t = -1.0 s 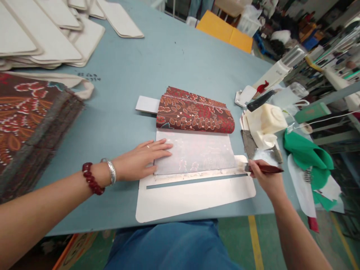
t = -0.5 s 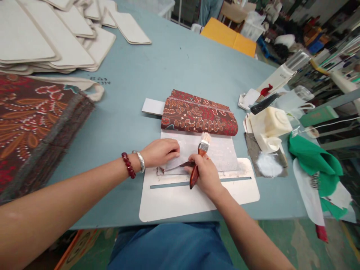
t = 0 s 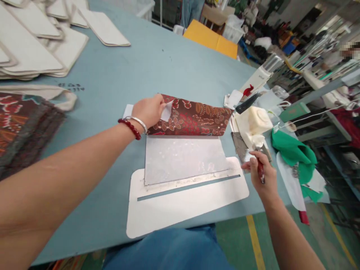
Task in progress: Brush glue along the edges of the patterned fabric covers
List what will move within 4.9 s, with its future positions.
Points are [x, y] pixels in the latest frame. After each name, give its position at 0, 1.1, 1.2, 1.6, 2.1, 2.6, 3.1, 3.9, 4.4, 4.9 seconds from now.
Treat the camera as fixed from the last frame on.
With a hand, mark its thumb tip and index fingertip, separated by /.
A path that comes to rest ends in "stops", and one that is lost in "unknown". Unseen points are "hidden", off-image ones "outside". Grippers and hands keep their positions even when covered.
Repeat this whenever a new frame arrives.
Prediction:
glue brush with red-brown handle: [260, 167] [166, 184] [177, 180] [176, 183] [242, 165] [221, 167] [238, 159] [167, 180] [204, 173] [228, 170]
patterned fabric cover with white backing: [186, 158] [187, 157] [188, 157] [188, 158] [187, 158] [188, 157] [196, 144] [186, 123] stops
patterned fabric cover with white backing: hidden hidden hidden hidden hidden hidden [184, 165] [188, 157] stops
left hand: [165, 104]/[162, 106] [143, 177]/[163, 164] [142, 177]/[163, 164] [145, 176]/[163, 164] [153, 174]/[164, 167] [168, 163]/[163, 167] [173, 128]/[170, 128] [145, 174]/[163, 164] stops
right hand: [252, 160]/[251, 155] [166, 177]/[169, 183] [174, 175]/[176, 182] [172, 174]/[177, 184] [220, 163]/[218, 167] [211, 165]/[208, 158] [229, 162]/[229, 158] [157, 180]/[157, 185] [196, 167]/[195, 176] unknown

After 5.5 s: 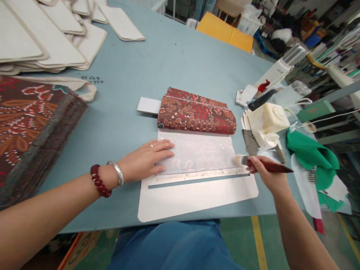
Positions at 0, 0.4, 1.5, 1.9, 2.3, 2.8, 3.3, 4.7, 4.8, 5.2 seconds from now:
glue brush with red-brown handle: [263, 165] [196, 158] [255, 163] [308, 148] [303, 146] [300, 156] hidden [255, 171] [225, 173] [253, 170]
patterned fabric cover with white backing: [196, 153] [196, 151] [202, 113] [197, 117] stops
left hand: [163, 165]/[174, 158] [176, 155]/[172, 158] [174, 94]/[172, 99] [153, 127]/[156, 134] [154, 134]/[159, 140] [158, 134]/[160, 136] [153, 138]/[153, 147] [156, 164]/[171, 154] [158, 164]/[171, 154] [164, 162]/[169, 156]
right hand: [253, 159]/[249, 158] [187, 165]/[190, 162] [246, 163]/[249, 158] [308, 135]/[295, 143] [291, 140]/[289, 144] [291, 151]/[290, 150] unknown

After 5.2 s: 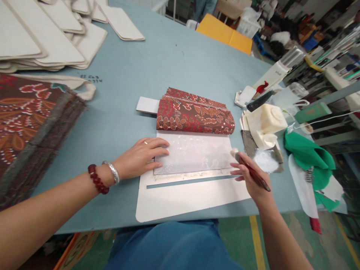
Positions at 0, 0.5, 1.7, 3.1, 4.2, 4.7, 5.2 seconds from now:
glue brush with red-brown handle: [250, 170] [214, 157] [254, 169] [203, 162] [219, 166] [257, 169] [245, 165]
patterned fabric cover with white backing: [194, 153] [194, 147] [196, 116] [196, 116] hidden hidden hidden
patterned fabric cover with white backing: hidden [185, 167] [195, 152] [194, 152] [196, 117] stops
left hand: [162, 162]/[168, 157] [169, 144]/[166, 147] [152, 164]/[171, 157] [172, 158]/[166, 159] [157, 159]/[170, 154] [152, 164]/[171, 156] [150, 165]/[170, 156]
right hand: [235, 167]/[233, 157] [206, 163]/[205, 159] [240, 163]/[239, 172] [195, 164]/[194, 162] [211, 161]/[208, 165] [242, 164]/[242, 169] [232, 158]/[230, 166]

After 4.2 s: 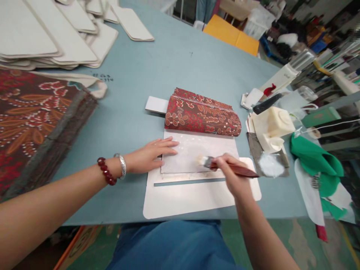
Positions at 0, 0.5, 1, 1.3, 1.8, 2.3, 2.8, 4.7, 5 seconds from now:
glue brush with red-brown handle: [226, 167] [263, 172] [252, 167] [189, 177] [231, 165] [222, 163] [246, 161] [237, 164] [201, 168]
patterned fabric cover with white backing: [200, 152] [200, 152] [200, 152] [201, 152] [201, 153] [202, 151] [204, 148] [204, 117] [204, 117]
patterned fabric cover with white backing: hidden hidden hidden hidden hidden hidden [188, 164] [199, 153] [201, 152]
left hand: [165, 157]/[177, 153] [159, 162]/[177, 155] [157, 163]/[177, 155] [162, 162]/[177, 155] [176, 158]/[174, 159] [180, 151]/[174, 155] [184, 130]/[182, 134] [158, 165]/[177, 154] [159, 165]/[177, 154]
right hand: [219, 161]/[215, 166] [248, 166]/[248, 171] [239, 160]/[236, 167] [182, 168]/[182, 176] [225, 162]/[220, 158] [208, 168]/[210, 165] [224, 165]/[233, 160] [223, 159]/[224, 166] [191, 163]/[193, 173]

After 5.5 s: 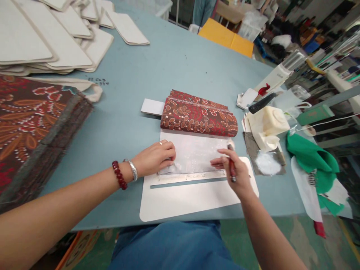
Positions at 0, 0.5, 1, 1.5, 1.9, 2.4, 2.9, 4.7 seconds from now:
glue brush with red-brown handle: [232, 162] [240, 158] [263, 162] [244, 167] [175, 176] [179, 178] [217, 162] [294, 142]
patterned fabric cover with white backing: [197, 153] [201, 148] [199, 118] [199, 118] [199, 118] [199, 118] [199, 118] hidden
patterned fabric cover with white backing: hidden [193, 164] [193, 164] [197, 152] [198, 152] [198, 152] [198, 153] [199, 117]
left hand: [174, 161]/[174, 162] [184, 137]/[180, 138] [168, 132]/[170, 132] [157, 162]/[174, 155] [157, 164]/[174, 155] [158, 165]/[174, 155] [160, 164]/[174, 155] [151, 128]/[154, 134]
right hand: [224, 160]/[219, 152] [226, 162]/[229, 159] [253, 155]/[246, 160] [234, 161]/[233, 168] [169, 171]/[172, 181] [174, 170]/[179, 179] [193, 160]/[194, 160] [293, 130]/[285, 138]

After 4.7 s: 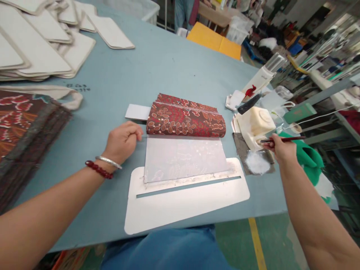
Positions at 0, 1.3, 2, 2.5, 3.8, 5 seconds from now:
glue brush with red-brown handle: [280, 141] hidden [229, 172] [250, 171] [189, 160] [194, 159]
left hand: [134, 135]/[138, 141] [148, 159]/[152, 157] [145, 170]/[162, 160] [151, 170]/[163, 162] [169, 163]/[168, 167] [171, 169]/[170, 171]

